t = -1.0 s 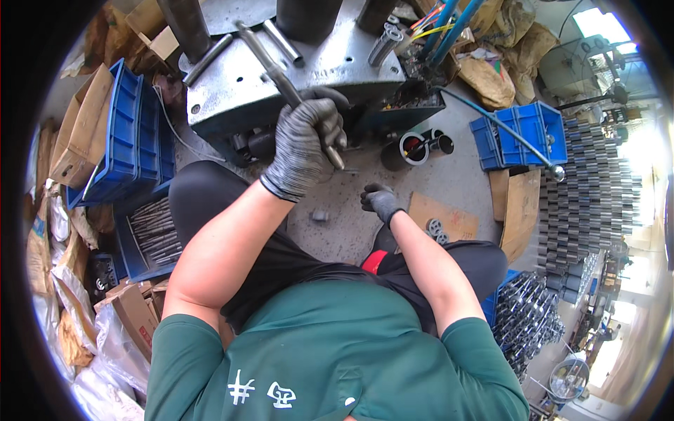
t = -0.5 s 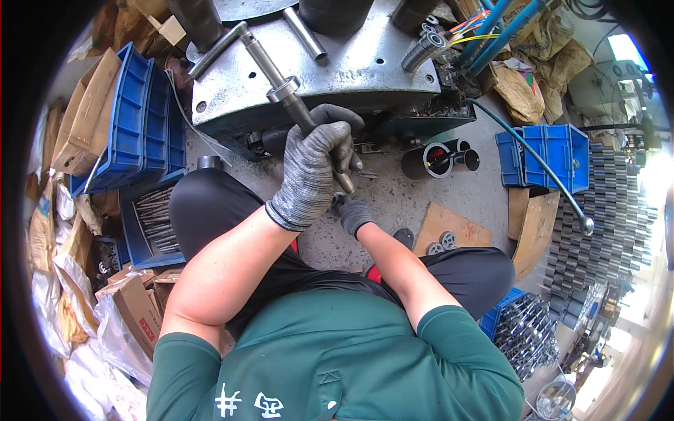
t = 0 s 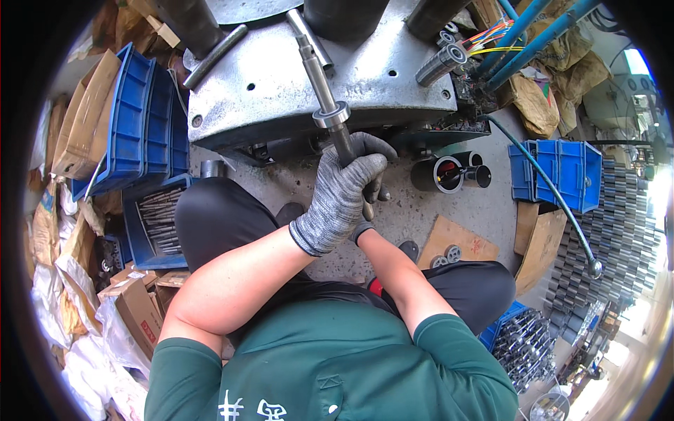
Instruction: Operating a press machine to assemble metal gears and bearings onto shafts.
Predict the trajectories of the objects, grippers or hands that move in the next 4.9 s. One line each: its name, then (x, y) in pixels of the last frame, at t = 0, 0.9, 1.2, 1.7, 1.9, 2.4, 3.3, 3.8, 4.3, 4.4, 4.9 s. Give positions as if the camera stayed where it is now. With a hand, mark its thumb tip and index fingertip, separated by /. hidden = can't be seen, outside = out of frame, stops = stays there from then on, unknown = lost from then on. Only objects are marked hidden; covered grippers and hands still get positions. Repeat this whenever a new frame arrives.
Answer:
steel shaft with bearing: (337, 127) (371, 161) (369, 153) (373, 168) (380, 167) (374, 137) (341, 92) outside hidden hidden hidden
round metal gear with holes: (367, 245) hidden outside hidden hidden outside (454, 223) (461, 161) hidden hidden outside
left hand: (384, 157)/(393, 156) (422, 174)/(432, 173) (419, 167)/(432, 166) (421, 195)/(429, 187) (412, 198)/(423, 191) (403, 171)/(415, 172) (368, 111)/(372, 125) (378, 76)/(374, 73) unknown
right hand: (352, 187)/(353, 172) (463, 239)/(424, 211) (458, 230)/(423, 203) (429, 225)/(429, 201) (430, 232)/(424, 216) (445, 223)/(452, 203) (417, 239)/(422, 218) (407, 249)/(410, 224) (398, 247)/(399, 216) (399, 248)/(401, 217) (405, 257)/(405, 222)

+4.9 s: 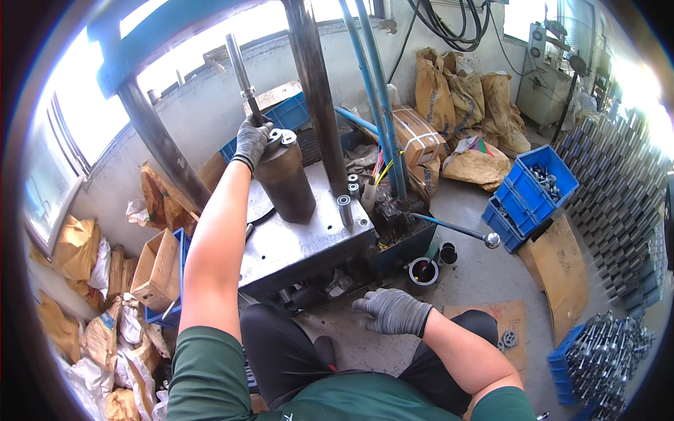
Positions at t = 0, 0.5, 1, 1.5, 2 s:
blue press lever with ball knob: (452, 226) (439, 223) (443, 237) (448, 247) (446, 244)
left hand: (270, 124)/(267, 121) (275, 121)/(271, 121) (270, 119)/(261, 107) stops
right hand: (363, 324)/(358, 306) (450, 232)/(446, 225) (445, 292)/(458, 271) (462, 290)/(467, 288) (460, 288)/(466, 285)

